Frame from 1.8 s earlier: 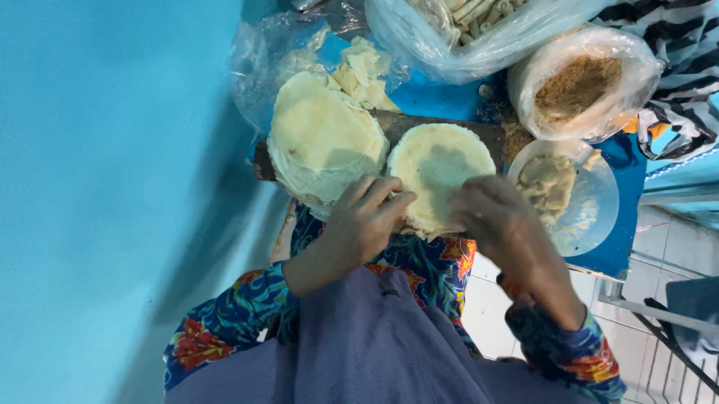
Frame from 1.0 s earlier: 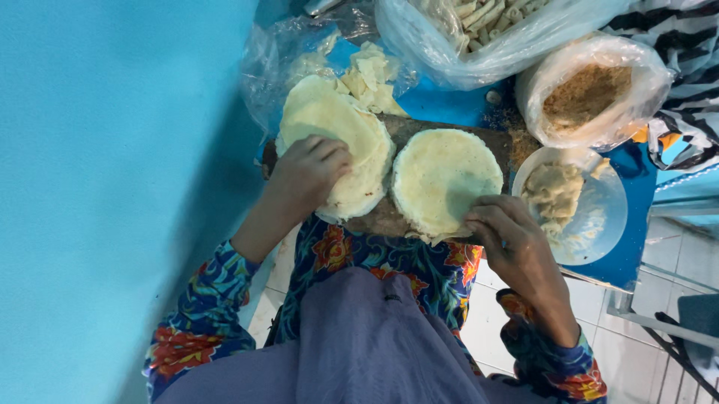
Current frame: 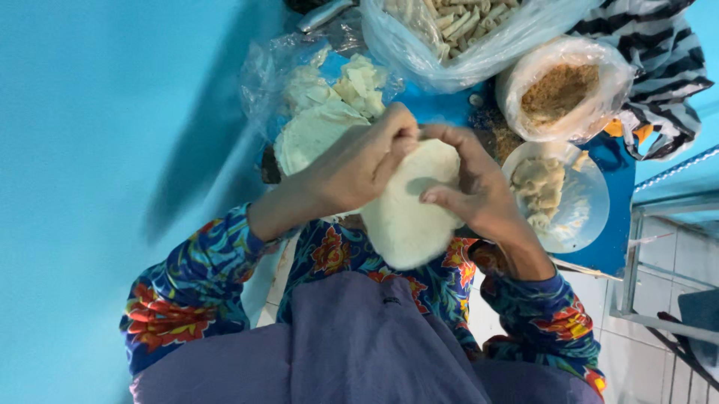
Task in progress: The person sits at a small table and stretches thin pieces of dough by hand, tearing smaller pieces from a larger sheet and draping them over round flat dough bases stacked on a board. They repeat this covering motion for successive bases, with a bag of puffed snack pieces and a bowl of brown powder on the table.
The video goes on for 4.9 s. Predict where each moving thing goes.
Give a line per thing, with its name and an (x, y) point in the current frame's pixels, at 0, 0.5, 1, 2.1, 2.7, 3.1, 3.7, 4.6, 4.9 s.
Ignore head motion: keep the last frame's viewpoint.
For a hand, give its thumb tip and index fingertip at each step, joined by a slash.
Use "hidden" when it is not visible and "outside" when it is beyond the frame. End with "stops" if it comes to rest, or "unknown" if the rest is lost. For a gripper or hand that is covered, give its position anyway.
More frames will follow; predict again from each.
thin round dough sheet: (411, 204) (466, 110) (430, 149) stops
thin round dough sheet: (315, 135) (315, 135) (315, 135) (315, 135) (322, 134) (316, 92) (416, 147) (450, 186) (460, 172)
left hand: (411, 146)/(404, 138) (438, 111)/(435, 100) (394, 203)/(404, 189) (329, 188)/(330, 179) (318, 132)/(317, 126) (333, 176)/(336, 166) (344, 127)/(402, 124) (431, 177)/(435, 186) (438, 192)/(439, 170)
right hand: (421, 193)/(436, 136) (506, 121)/(510, 110) (461, 205)/(455, 191) (472, 202)/(467, 188) (332, 151)/(337, 121) (369, 88)/(374, 86) (454, 158)/(447, 159) (477, 171)/(468, 153) (466, 152)/(462, 132)

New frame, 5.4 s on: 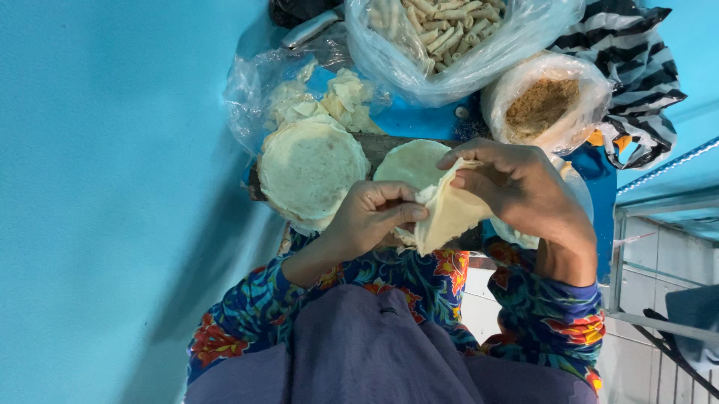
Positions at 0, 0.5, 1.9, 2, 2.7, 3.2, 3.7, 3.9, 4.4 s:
thin round dough sheet: (452, 209) (417, 194) (521, 144) (536, 151) (425, 187) (425, 188) (411, 187) (410, 187) (413, 170)
thin round dough sheet: hidden hidden (324, 158) (273, 169) (276, 167) (285, 168) (291, 166) (294, 169) (319, 168)
left hand: (419, 214)/(422, 215) (418, 196)/(426, 184) (276, 172)/(281, 154) (237, 170)/(255, 154) (248, 155)/(260, 139) (263, 158)/(271, 136) (273, 157)/(279, 137) (278, 158)/(285, 137) (311, 157)/(316, 155)
right hand: (453, 181)/(444, 165) (445, 197)/(451, 190) (580, 151)/(584, 148) (570, 146)/(576, 139) (463, 177)/(468, 159) (474, 189)/(487, 161) (425, 156)/(425, 145) (430, 151)/(432, 145) (396, 203)/(386, 167)

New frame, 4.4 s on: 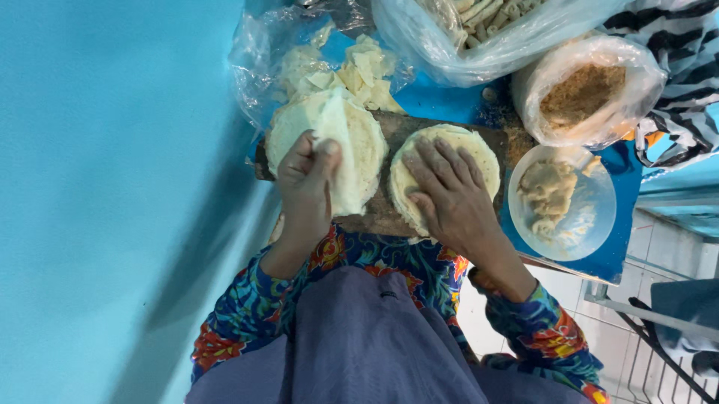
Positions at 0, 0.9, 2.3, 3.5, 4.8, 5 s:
thin round dough sheet: hidden (409, 183) (460, 139) (472, 149) hidden hidden
thin round dough sheet: (339, 151) (383, 171) (297, 166) (449, 244) (472, 163) (469, 162)
left hand: (332, 140)/(336, 137) (382, 171)/(394, 166) (255, 142)/(268, 142) (448, 179)/(452, 190) (411, 209)/(420, 199) (402, 211)/(411, 201)
right hand: (416, 192)/(410, 155) (423, 172)/(421, 167) (518, 140)/(530, 126) (477, 204)/(462, 172) (482, 215)/(477, 205) (479, 222)/(472, 212)

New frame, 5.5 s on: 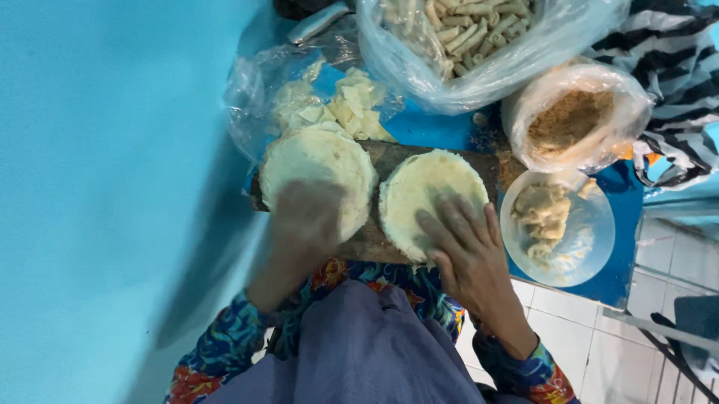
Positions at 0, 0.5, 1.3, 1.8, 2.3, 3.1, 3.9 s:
stack of round dough sheets: (318, 180) (321, 184) (321, 191) (313, 179) (371, 190) (374, 193) (346, 222)
left hand: (334, 208)/(343, 190) (288, 155)/(281, 145) (321, 138)/(313, 131) (279, 179)/(275, 178) (377, 222)/(376, 224) (380, 237)/(379, 239) (321, 234)/(328, 216)
right hand: (436, 248)/(431, 219) (427, 243)/(421, 213) (426, 244)/(420, 217) (381, 257)/(380, 208) (389, 244)/(396, 210) (395, 233)/(400, 225) (396, 220)/(397, 212)

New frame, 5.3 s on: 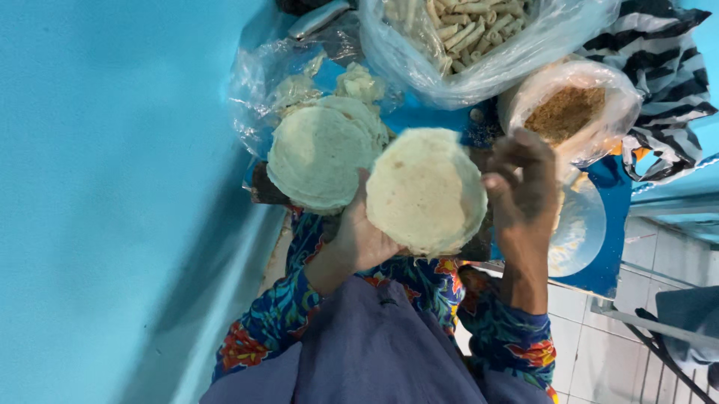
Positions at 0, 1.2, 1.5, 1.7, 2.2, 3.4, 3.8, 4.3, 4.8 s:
thin round dough sheet: (425, 191) (437, 207) (444, 192) (456, 198) (459, 204) (465, 203) (466, 205) (450, 219) (464, 224)
left hand: (359, 171)/(420, 170) (392, 193)/(426, 183) (408, 208)/(434, 190) (414, 201)/(449, 189) (452, 215)/(453, 184) (453, 227)/(449, 220) (459, 236)/(449, 218) (434, 216)/(429, 216) (422, 214)/(419, 199)
right hand: (484, 173)/(504, 143) (481, 195)/(495, 181) (424, 248)/(432, 232) (459, 221)/(453, 215) (475, 219)/(467, 210) (460, 232)/(461, 228) (460, 231)/(459, 224) (459, 239)/(461, 224) (491, 222)/(493, 217)

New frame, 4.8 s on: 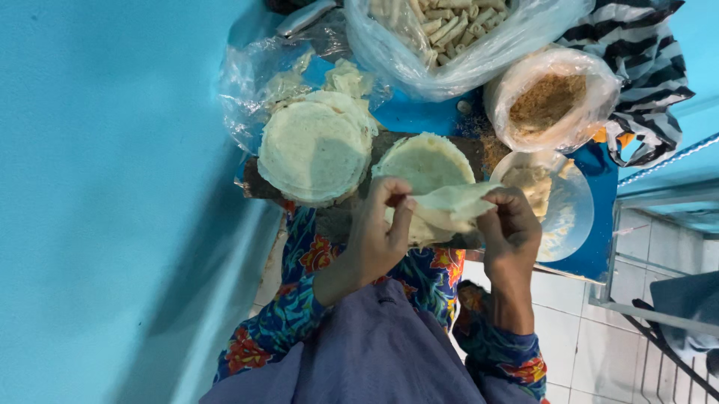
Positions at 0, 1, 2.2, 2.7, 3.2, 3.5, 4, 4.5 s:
thin round dough sheet: (452, 206) (492, 210) (416, 182) (419, 184) (423, 206) stops
thin round dough sheet: hidden (444, 196) (286, 166) (311, 165) (345, 174) (420, 215) (466, 127) (473, 166)
left hand: (411, 199)/(408, 185) (417, 190)/(430, 181) (275, 164)/(278, 152) (306, 166)/(307, 154) (345, 177)/(349, 157) (412, 197)/(422, 190) (422, 123)/(428, 125) (442, 165)/(436, 153)
right hand: (480, 207)/(481, 202) (504, 193)/(509, 191) (461, 181)/(466, 166) (458, 191)/(463, 172) (478, 198)/(498, 159) (452, 211)/(454, 188) (503, 145)/(509, 130) (506, 159)/(508, 149)

